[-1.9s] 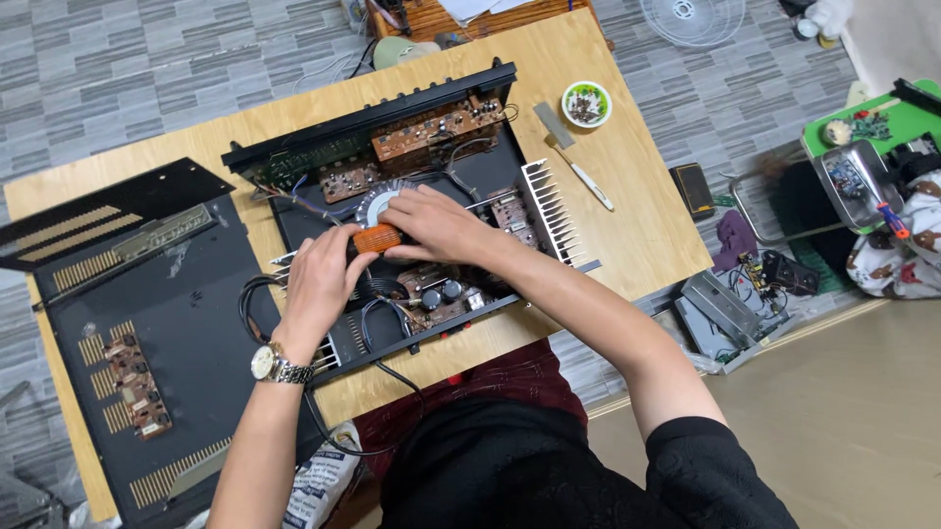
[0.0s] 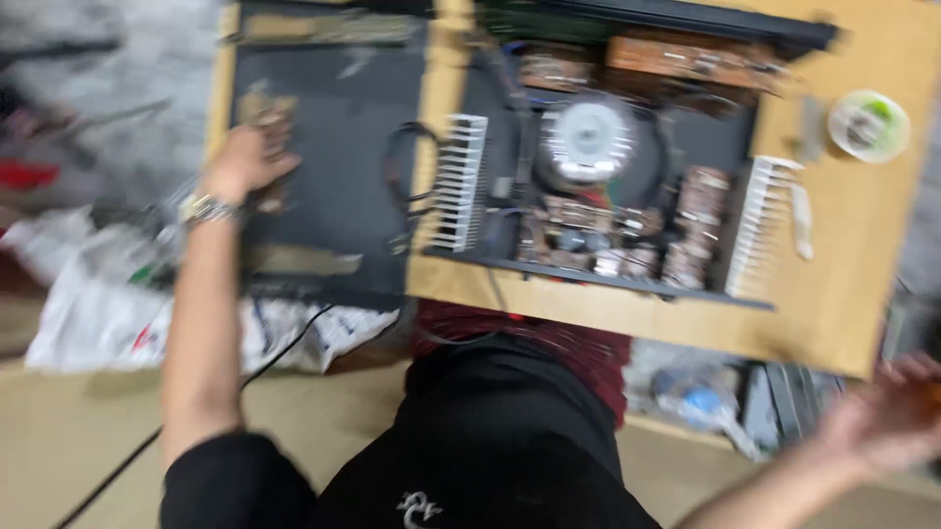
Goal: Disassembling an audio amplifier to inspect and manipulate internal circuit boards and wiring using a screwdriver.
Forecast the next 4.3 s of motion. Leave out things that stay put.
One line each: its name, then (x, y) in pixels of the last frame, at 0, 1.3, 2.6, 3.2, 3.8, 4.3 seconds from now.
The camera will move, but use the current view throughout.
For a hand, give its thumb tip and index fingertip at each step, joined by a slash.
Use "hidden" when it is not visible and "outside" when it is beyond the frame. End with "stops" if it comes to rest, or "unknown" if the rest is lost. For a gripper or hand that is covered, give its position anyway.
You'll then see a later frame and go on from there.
orange-handled screwdriver: (929, 397) (748, 296) stops
narrow brown circuit board: (271, 153) (274, 161) (493, 235) (524, 203) (443, 205) (460, 168)
black ribbon cable with connector: hidden (513, 198) (513, 198) (513, 198) (513, 198) (494, 190)
left hand: (296, 161)/(283, 149) (293, 165)/(248, 142) (500, 248)/(533, 235) (489, 220)/(473, 159) (456, 205)/(447, 173) (468, 170)/(465, 135)
right hand: outside (736, 290)/(762, 290) (651, 324)/(615, 256) (531, 260)/(528, 227) (549, 231)/(545, 210) (503, 195)/(507, 194)

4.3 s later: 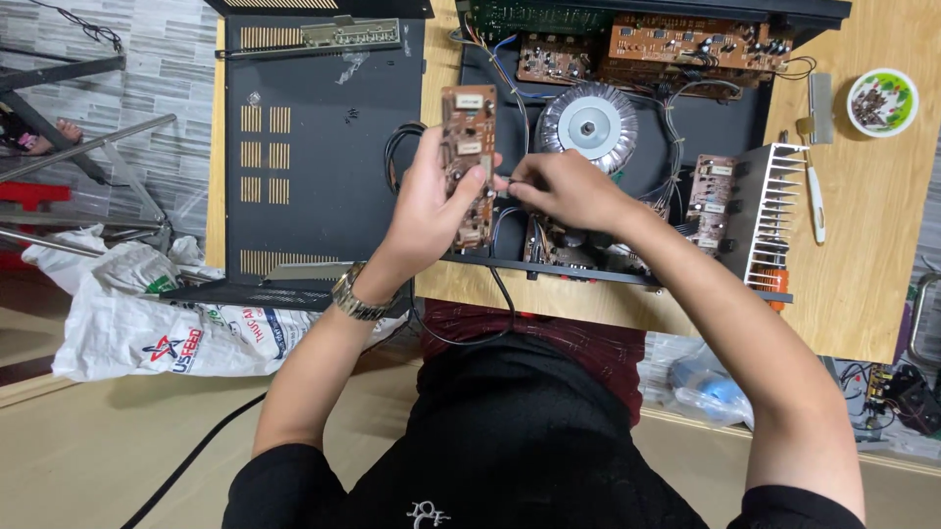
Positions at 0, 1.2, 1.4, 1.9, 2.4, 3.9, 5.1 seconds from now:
narrow brown circuit board: (469, 165) (548, 145) (550, 146) (547, 144) (551, 144) (516, 160) (494, 197)
black ribbon cable with connector: (504, 185) (552, 182) (552, 183) (548, 181) (549, 179) (525, 185) (526, 186)
left hand: (478, 166)/(473, 131) (539, 173)/(537, 132) (540, 175)/(538, 133) (532, 173)/(535, 139) (535, 176)/(539, 142) (517, 186)/(514, 157) (351, 126)/(337, 114)
right hand: (513, 190)/(518, 188) (557, 187)/(561, 201) (559, 187)/(563, 203) (553, 183)/(557, 199) (553, 182)/(558, 199) (537, 180)/(534, 183) (524, 195)/(528, 178)

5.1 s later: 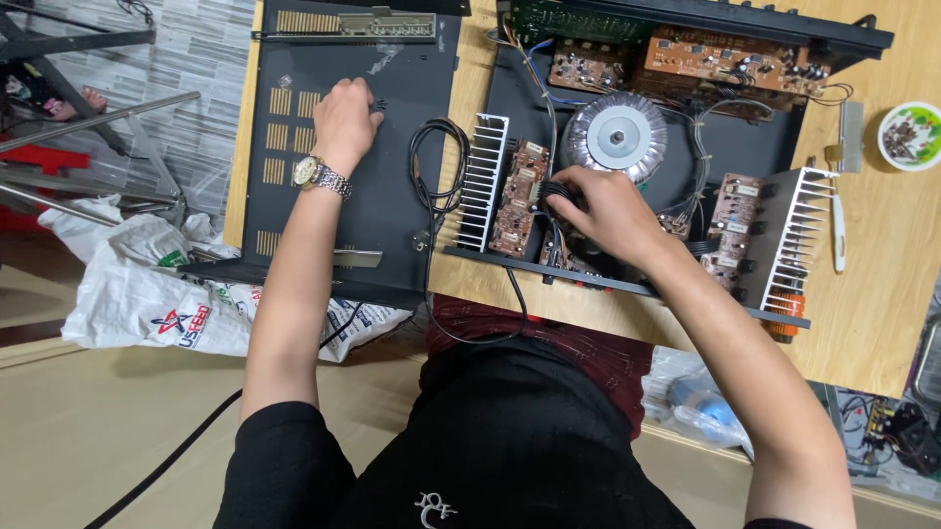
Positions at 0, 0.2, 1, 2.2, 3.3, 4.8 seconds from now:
narrow brown circuit board: (519, 198) (519, 198) (533, 186) (557, 157) (516, 187) (523, 208)
black ribbon cable with connector: (553, 190) (552, 191) (556, 194) (569, 179) (542, 186) hidden
left hand: (380, 116)/(367, 103) (379, 110)/(368, 105) (352, 117)/(354, 95) (356, 96)/(372, 93) (381, 85)/(385, 90) (535, 143)/(538, 130)
right hand: (549, 199)/(555, 182) (550, 199)/(552, 183) (554, 193)/(569, 200) (564, 175)/(586, 186) (529, 178)/(538, 164) (535, 186)/(552, 165)

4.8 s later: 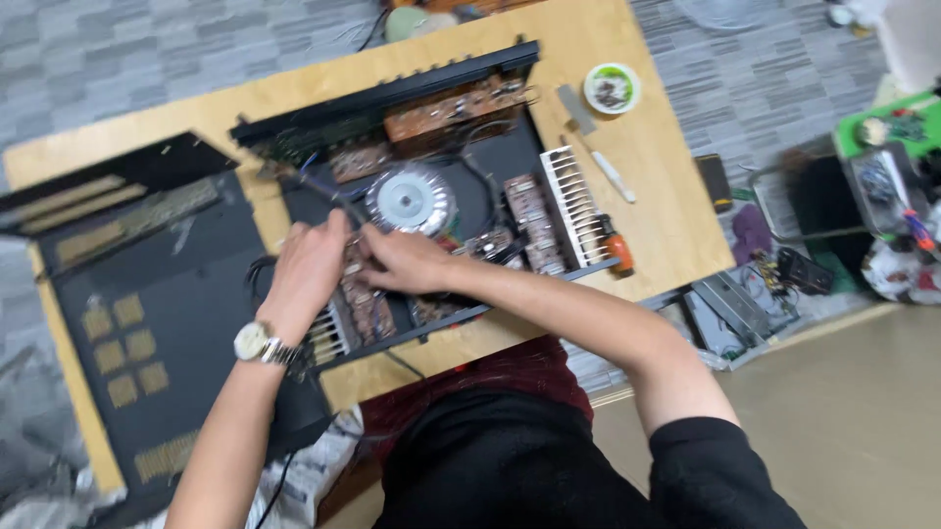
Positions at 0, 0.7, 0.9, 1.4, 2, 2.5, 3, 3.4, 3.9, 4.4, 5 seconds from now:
narrow brown circuit board: (366, 298) (354, 309) (353, 308) (350, 298) (349, 289) (344, 284) (349, 276) (352, 277) (357, 276) (356, 275) (349, 277)
left hand: (346, 242)/(342, 230) (330, 249)/(343, 232) (340, 256)/(346, 238) (358, 252)/(338, 265) (317, 251)/(340, 245) (343, 241)/(331, 245) (356, 242)/(359, 240) (363, 238)/(365, 234) stops
right hand: (361, 278)/(367, 253) (354, 279)/(367, 270) (352, 281)/(361, 264) (356, 270)/(352, 244) (371, 254)/(363, 244) (350, 316)/(349, 312) (343, 325)/(342, 322) (340, 334)/(346, 329) (366, 339)/(341, 311) (349, 329)/(342, 322) (339, 339)/(339, 336)

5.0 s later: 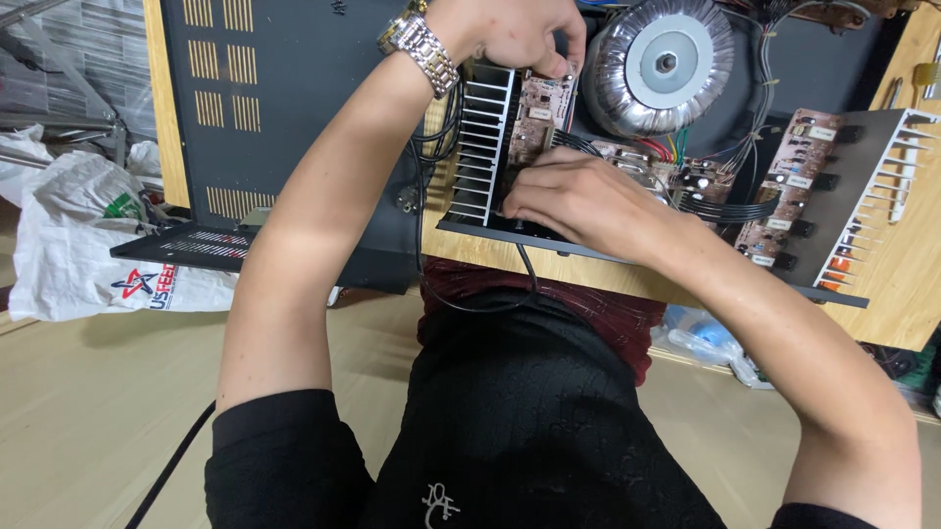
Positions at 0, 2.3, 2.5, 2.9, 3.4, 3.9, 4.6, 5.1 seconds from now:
narrow brown circuit board: (535, 129) (541, 117) (540, 113) (535, 113) (539, 107) (541, 108) (542, 120) (541, 117)
right hand: (508, 219)/(504, 210) (512, 205)/(513, 175) (511, 205)/(514, 175) (508, 205)/(522, 180) (514, 197)/(520, 185) (505, 199)/(520, 183) (522, 211)/(532, 196) (512, 212)/(521, 203)

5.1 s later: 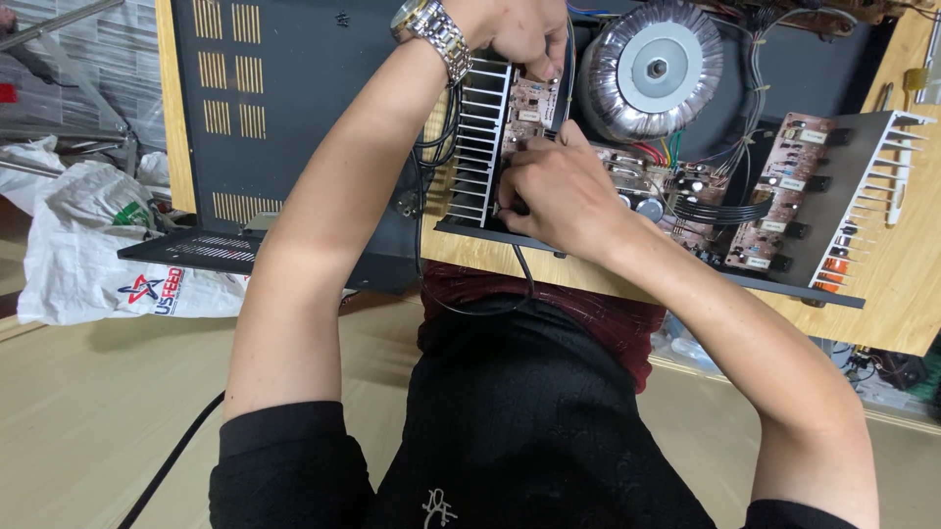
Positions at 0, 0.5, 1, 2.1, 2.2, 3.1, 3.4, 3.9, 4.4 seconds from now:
narrow brown circuit board: (528, 123) (523, 124) (523, 125) (522, 128) (525, 124) (526, 150) (530, 141) (530, 141) hidden

